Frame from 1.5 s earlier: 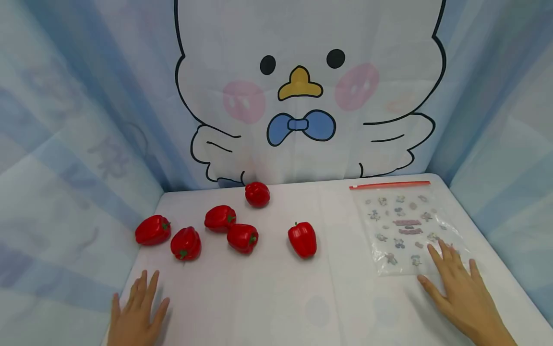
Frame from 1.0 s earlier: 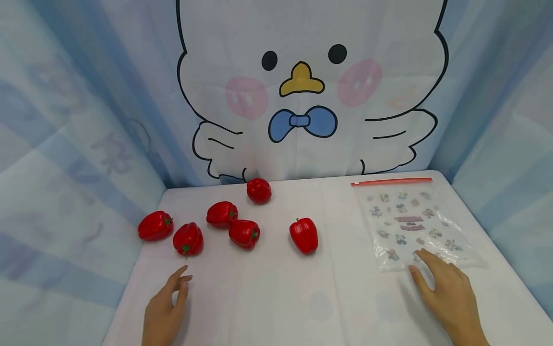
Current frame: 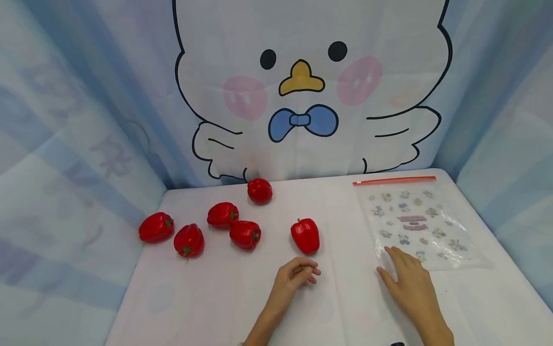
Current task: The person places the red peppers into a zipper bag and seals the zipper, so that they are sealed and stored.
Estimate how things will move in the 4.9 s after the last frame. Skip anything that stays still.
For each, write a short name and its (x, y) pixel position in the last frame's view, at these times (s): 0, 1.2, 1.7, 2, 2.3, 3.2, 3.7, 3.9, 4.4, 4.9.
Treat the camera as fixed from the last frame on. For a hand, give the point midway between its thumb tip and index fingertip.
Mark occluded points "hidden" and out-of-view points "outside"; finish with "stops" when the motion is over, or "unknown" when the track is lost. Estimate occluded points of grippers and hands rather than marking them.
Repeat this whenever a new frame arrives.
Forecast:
clear zipper bag with red seal: (414, 223) (414, 230) (414, 232) (413, 231) (413, 231) (406, 224) (403, 223) (408, 223) (414, 223) (415, 224)
left hand: (316, 265) (355, 238) (352, 222) (349, 216) (348, 215) (351, 237) (356, 246) (363, 252) (371, 257) (375, 262)
right hand: (383, 258) (396, 283) (409, 293) (420, 296) (433, 297) (441, 276) (436, 265) (417, 262) (383, 265) (389, 266)

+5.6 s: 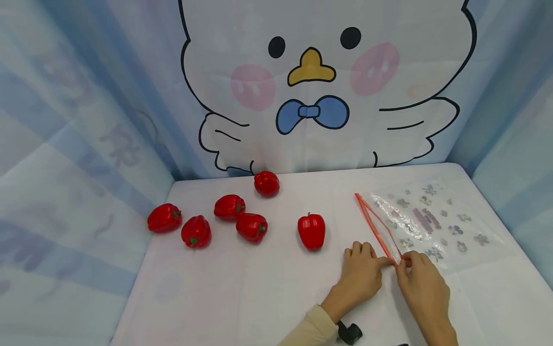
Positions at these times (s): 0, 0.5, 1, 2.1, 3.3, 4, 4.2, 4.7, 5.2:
clear zipper bag with red seal: (425, 220) (415, 217) (413, 216) (409, 219) (407, 220) (405, 219) (401, 219) (403, 221) (405, 222)
red bell pepper: (311, 232) (311, 232) (311, 232) (312, 230) (354, 237) (365, 241) (367, 241) (372, 233) (381, 227)
left hand: (385, 262) (384, 260) (360, 239) (318, 228) (354, 231) (366, 235) (367, 233) (371, 228) (379, 223)
right hand: (403, 260) (409, 260) (404, 258) (394, 258) (393, 257) (389, 251) stops

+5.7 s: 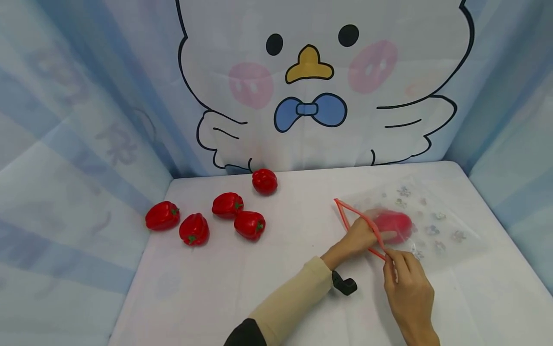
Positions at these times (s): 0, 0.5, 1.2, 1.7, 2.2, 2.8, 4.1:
red bell pepper: (392, 228) (406, 230) (418, 229) stops
left hand: (392, 222) (405, 226) (415, 223) (418, 225) unknown

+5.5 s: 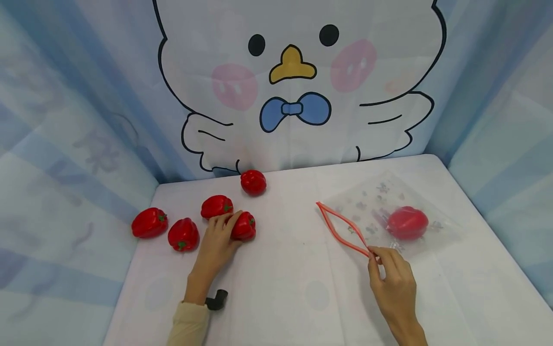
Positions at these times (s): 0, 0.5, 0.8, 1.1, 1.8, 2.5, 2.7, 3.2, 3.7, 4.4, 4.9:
red bell pepper: (240, 226) (240, 228) (244, 228) (251, 227) (284, 224) (321, 230) (328, 230) (339, 226) (353, 221) (367, 212) (374, 206)
left hand: (244, 228) (242, 228) (245, 229) (251, 227) (281, 219) (319, 222) (326, 222) (338, 219) (349, 225) (366, 205) (373, 199)

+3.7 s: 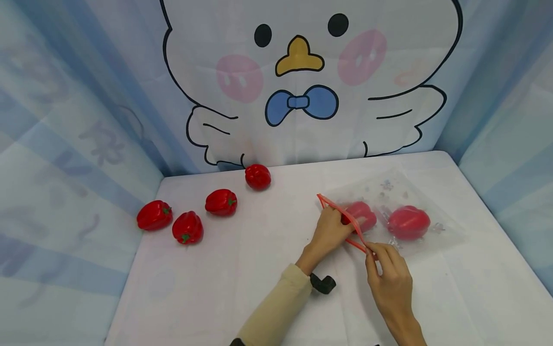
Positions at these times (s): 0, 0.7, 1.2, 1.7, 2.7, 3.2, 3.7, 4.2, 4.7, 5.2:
red bell pepper: (409, 223) (409, 223) (409, 223) (409, 223) (409, 223) (409, 223) (409, 223) (405, 224) (411, 222) (410, 206)
red bell pepper: (359, 217) (373, 209) (381, 203) (384, 195) (386, 186) (390, 185) stops
left hand: (354, 221) (372, 202) (380, 196) (384, 189) (381, 191) (385, 195) (385, 196) (391, 217) (403, 221) (397, 210)

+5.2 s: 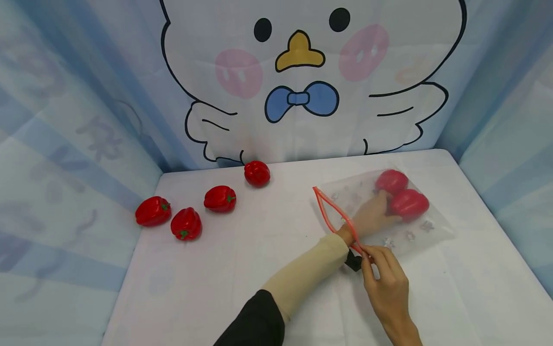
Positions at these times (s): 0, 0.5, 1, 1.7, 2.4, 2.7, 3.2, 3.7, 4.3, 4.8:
red bell pepper: (219, 199) (219, 199) (219, 199) (219, 199) (219, 199) (219, 199) (221, 199) (221, 197) (230, 195) (246, 202)
left hand: (397, 208) (395, 206) (371, 212) (324, 217) (249, 194) (233, 196) (225, 198) (224, 197) (231, 195) (249, 199)

